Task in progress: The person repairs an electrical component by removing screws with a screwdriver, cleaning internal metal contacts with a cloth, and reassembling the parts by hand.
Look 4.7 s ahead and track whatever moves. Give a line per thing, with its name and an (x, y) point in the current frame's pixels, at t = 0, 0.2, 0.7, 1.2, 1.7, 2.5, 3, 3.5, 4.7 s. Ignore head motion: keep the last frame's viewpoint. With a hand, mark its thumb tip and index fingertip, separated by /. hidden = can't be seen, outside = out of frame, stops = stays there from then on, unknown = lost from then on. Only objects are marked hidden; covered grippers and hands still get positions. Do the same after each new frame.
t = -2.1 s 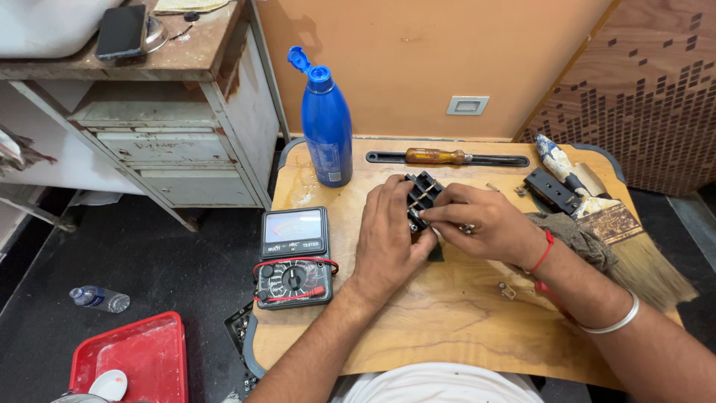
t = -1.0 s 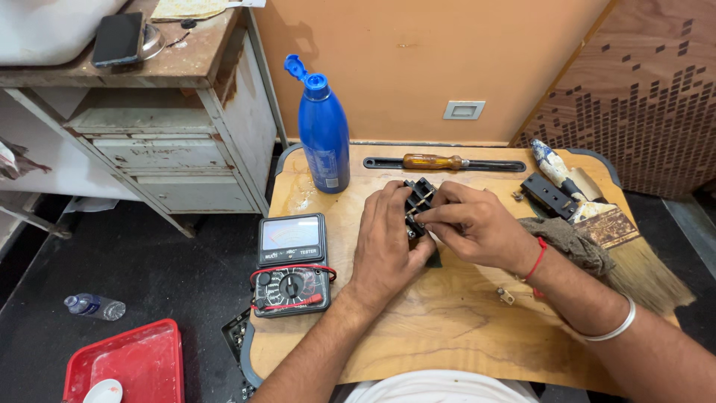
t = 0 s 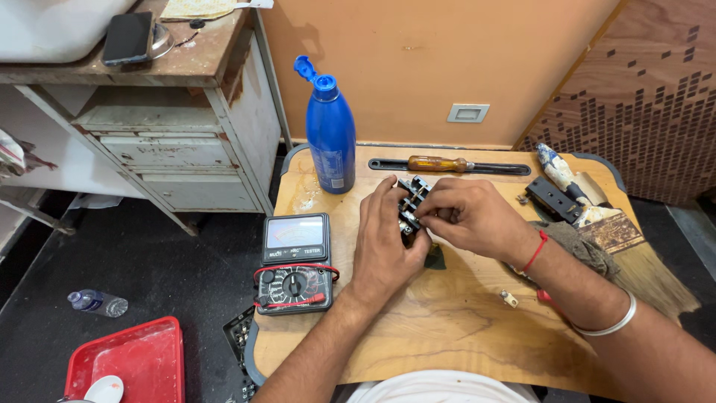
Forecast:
left hand: (422, 231)/(404, 189) (422, 228)/(411, 209) (418, 232)/(404, 205) (420, 231)/(402, 203) (419, 229)/(402, 201) (418, 228)/(402, 202) (418, 230)/(403, 203) (418, 230)/(402, 202) (420, 228)/(400, 197)

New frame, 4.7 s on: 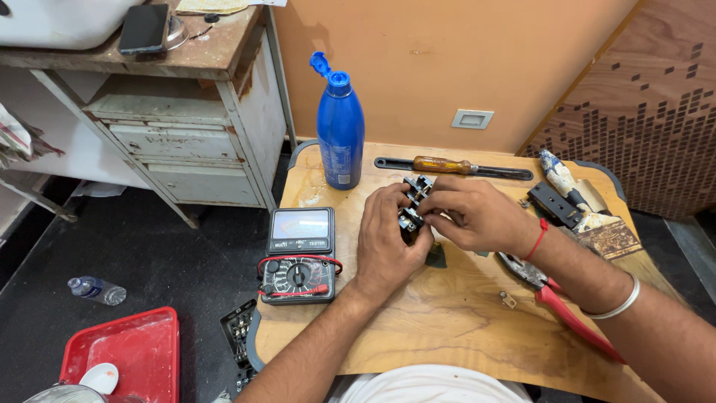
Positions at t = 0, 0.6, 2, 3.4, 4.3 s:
amber-handled screwdriver: (460, 167) (460, 167) (460, 167) (488, 142) (476, 154)
left hand: (424, 226)/(406, 194) (423, 225)/(406, 197) (423, 227)/(403, 195) (431, 226)/(420, 210) (432, 227)/(421, 211)
right hand: (429, 223)/(425, 214) (435, 223)/(428, 207) (424, 223)/(430, 211) (484, 143)/(542, 62) (475, 160)/(483, 98)

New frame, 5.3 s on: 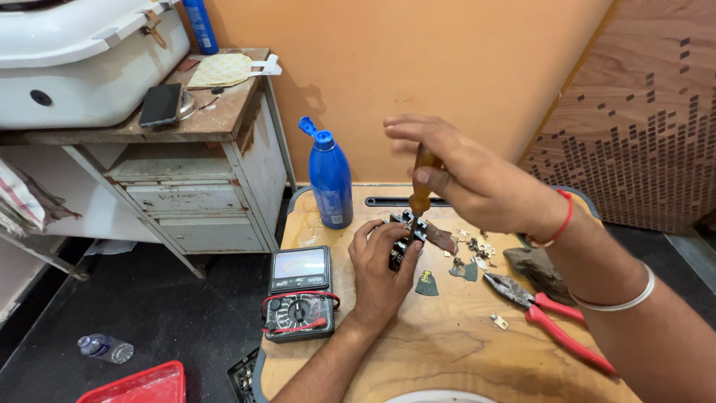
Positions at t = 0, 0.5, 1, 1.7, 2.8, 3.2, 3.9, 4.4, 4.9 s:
right hand: (413, 174)/(398, 141) (409, 180)/(396, 143) (410, 169)/(398, 122) (387, 180)/(395, 138) (425, 181)/(400, 143) (428, 172)/(410, 129) (411, 178)/(405, 136) (405, 189)/(414, 142) (406, 198)/(418, 157)

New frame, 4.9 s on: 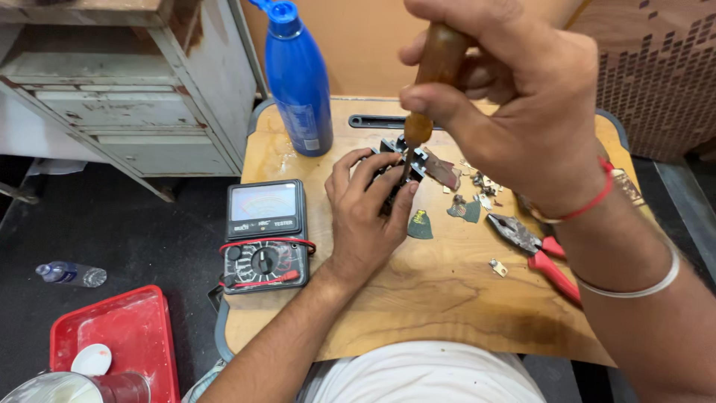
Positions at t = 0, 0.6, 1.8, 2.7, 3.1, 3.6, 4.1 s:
amber-handled screwdriver: (424, 115) (440, 109) (392, 115) (429, 108) (430, 105) (425, 108) (429, 102)
right hand: (405, 122)/(430, 51) (393, 107)/(429, 35) (396, 152)/(384, 102) (395, 131)/(426, 96) (407, 136)/(397, 108) (405, 114)/(428, 45) (406, 117)/(443, 54)

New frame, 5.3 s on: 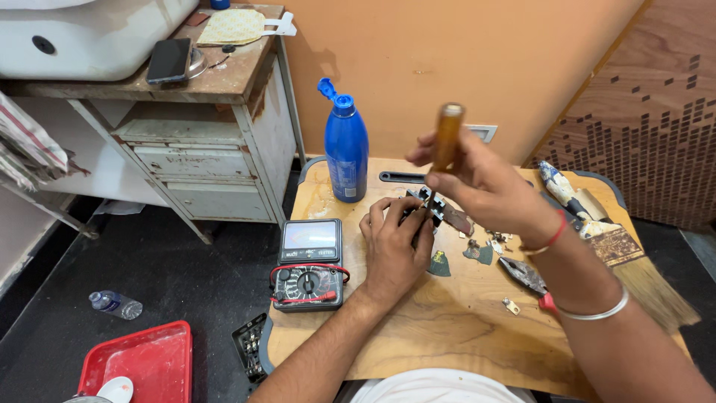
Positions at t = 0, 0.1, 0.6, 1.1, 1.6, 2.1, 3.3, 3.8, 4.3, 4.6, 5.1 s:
black electrical contactor block: (425, 210) (426, 212) (418, 213) (415, 214) (415, 216) (416, 218) (413, 208) (410, 211) (399, 214) (408, 210) (406, 201)
amber-handled screwdriver: (441, 159) (434, 160) (456, 159) (446, 167) (438, 152) (459, 165) (460, 181) (474, 187) stops
dirty grey-brown cloth: (579, 260) (579, 260) (579, 260) (579, 260) (579, 260) (579, 260) (579, 260) (560, 256) (413, 213) (450, 257) (425, 243)
left hand: (429, 225)/(428, 213) (429, 225)/(427, 213) (434, 231)/(397, 188) (431, 230)/(393, 188) (431, 233)/(394, 191) (434, 235)/(398, 195) (431, 230)/(389, 188) (427, 230)/(386, 188) (422, 226)/(383, 191) (423, 231)/(379, 194) (415, 230)/(381, 194)
right hand: (424, 175)/(418, 137) (428, 186)/(417, 158) (425, 171)/(445, 130) (434, 179)/(442, 164) (424, 164)/(446, 165) (429, 182)/(455, 187) (469, 187)/(467, 168) (556, 274)/(554, 242) (422, 229)/(414, 210) (443, 241)/(436, 234) (424, 226)/(413, 210)

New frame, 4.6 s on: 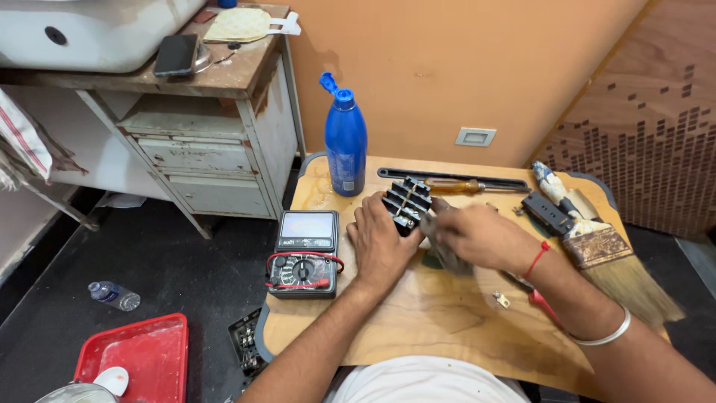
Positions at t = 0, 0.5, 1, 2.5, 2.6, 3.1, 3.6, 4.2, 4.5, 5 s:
black electrical contactor block: (407, 205) (405, 196) (406, 204) (408, 203) (408, 204) (405, 208) (405, 208) (422, 206) (419, 206) (426, 202)
dirty grey-brown cloth: (445, 244) (423, 228) (436, 236) (558, 251) (556, 249) (502, 225) (498, 244) (551, 236) (548, 235) hidden
left hand: (422, 226)/(380, 190) (413, 225)/(382, 190) (423, 224)/(381, 190) (428, 222)/(381, 187) (425, 223)/(379, 188) (488, 257)/(451, 202) (460, 267)/(464, 262) (434, 234)/(398, 183) (410, 233)/(401, 182) (431, 225)/(429, 184)
right hand: (441, 236)/(434, 229) (423, 221)/(412, 205) (451, 214)/(443, 207) (553, 259)/(555, 243) (553, 256)/(554, 243) (496, 226)/(473, 218) (490, 218)/(481, 234) (540, 251)/(546, 247) (539, 231)/(537, 221) (506, 235)/(501, 223)

